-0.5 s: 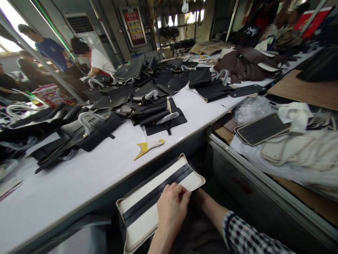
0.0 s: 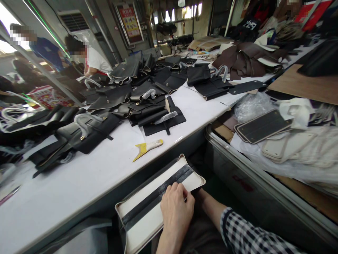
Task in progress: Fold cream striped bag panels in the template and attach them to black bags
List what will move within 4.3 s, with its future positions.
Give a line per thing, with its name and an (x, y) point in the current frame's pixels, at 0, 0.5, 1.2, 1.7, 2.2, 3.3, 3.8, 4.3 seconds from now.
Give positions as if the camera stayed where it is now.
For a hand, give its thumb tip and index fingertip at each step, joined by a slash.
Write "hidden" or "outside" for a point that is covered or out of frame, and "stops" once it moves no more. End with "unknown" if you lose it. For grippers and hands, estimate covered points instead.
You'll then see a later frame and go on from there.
left hand: (185, 193)/(186, 199) (185, 194)/(187, 199) (187, 194)/(187, 199) (181, 208)/(178, 198) (175, 206)/(176, 212) (147, 241)/(148, 241) (147, 236)/(143, 242) (133, 250)/(127, 242)

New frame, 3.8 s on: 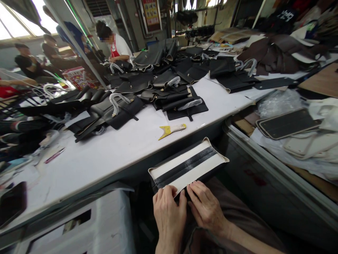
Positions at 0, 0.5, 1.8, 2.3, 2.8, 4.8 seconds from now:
black bag with cream striped base panel: (185, 167) (185, 167) (188, 165) (182, 171) (186, 167) (200, 163)
left hand: (181, 192)/(178, 195) (172, 199)/(168, 192) unknown
right hand: (194, 202)/(187, 187) (187, 208)/(179, 193) (179, 205)/(169, 200) (179, 212)/(172, 198) (195, 197)/(187, 187) unknown

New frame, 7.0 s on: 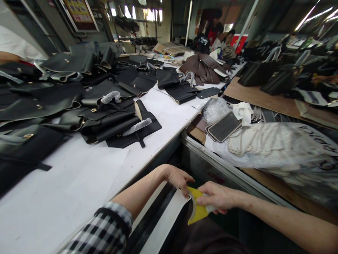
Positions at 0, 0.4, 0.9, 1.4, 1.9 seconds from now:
yellow forked scraper tool: (201, 205) (199, 204) (195, 207) (193, 210) (185, 212)
left hand: (187, 202)/(195, 183) (185, 203)/(196, 185) (181, 200)/(195, 186) (180, 199)/(196, 185) (185, 197)/(196, 188)
right hand: (197, 201)/(202, 207) (194, 201)/(199, 208) (189, 200)/(196, 211) (185, 199)/(190, 210) (180, 199)/(183, 215)

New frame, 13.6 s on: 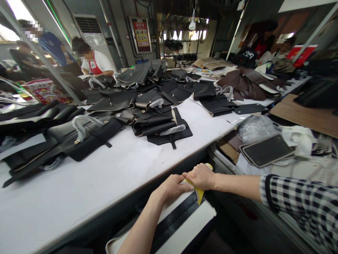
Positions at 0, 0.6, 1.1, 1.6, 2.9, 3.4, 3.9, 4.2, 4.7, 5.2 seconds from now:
black bag with cream striped base panel: (174, 222) (174, 217) (175, 215) (179, 213) hidden (152, 235) (149, 236) (144, 241) (146, 238) (147, 242)
yellow forked scraper tool: (200, 186) (206, 190) (203, 175) (198, 173) (125, 219) (108, 229) (105, 231) (108, 231) (112, 230) (123, 230)
left hand: (193, 189)/(191, 186) (188, 179)/(190, 178) (191, 180)/(191, 178) (188, 180)/(190, 178) unknown
right hand: (185, 175)/(191, 180) (193, 175)/(203, 188) (196, 174)/(191, 171) (190, 176)/(187, 175) (101, 227)/(120, 218) (80, 253)/(105, 230) outside/(102, 239) outside/(104, 237) outside/(108, 236) outside/(119, 235)

